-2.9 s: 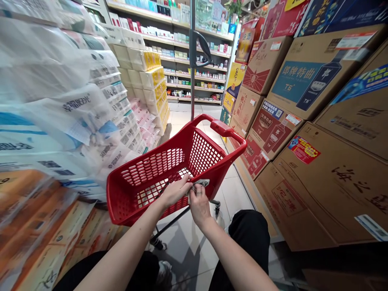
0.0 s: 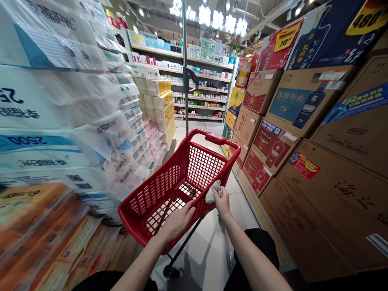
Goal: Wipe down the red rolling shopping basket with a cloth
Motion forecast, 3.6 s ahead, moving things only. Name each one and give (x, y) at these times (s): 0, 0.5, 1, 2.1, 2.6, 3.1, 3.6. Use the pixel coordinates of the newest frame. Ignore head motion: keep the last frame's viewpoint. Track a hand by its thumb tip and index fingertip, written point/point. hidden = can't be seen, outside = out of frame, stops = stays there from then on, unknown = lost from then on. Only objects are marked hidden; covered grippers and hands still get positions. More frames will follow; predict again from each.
red rolling shopping basket: (179, 191) (179, 191) (177, 188) (183, 186) (184, 188) (191, 183) (190, 183)
grey cleaning cloth: (213, 192) (217, 174) (197, 192) (196, 202) (197, 211) (210, 204) (216, 202)
left hand: (194, 208)/(195, 201) (174, 228)/(177, 219) (181, 225)/(182, 216) (186, 230)/(180, 243) (177, 231)/(173, 241) (199, 223)/(193, 232) (182, 223)/(176, 229)
right hand: (215, 190)/(216, 188) (214, 180)/(211, 173) (197, 198)/(194, 193) (199, 206)/(195, 202) (200, 210)/(196, 206) (212, 209)/(214, 201) (217, 202)/(218, 197)

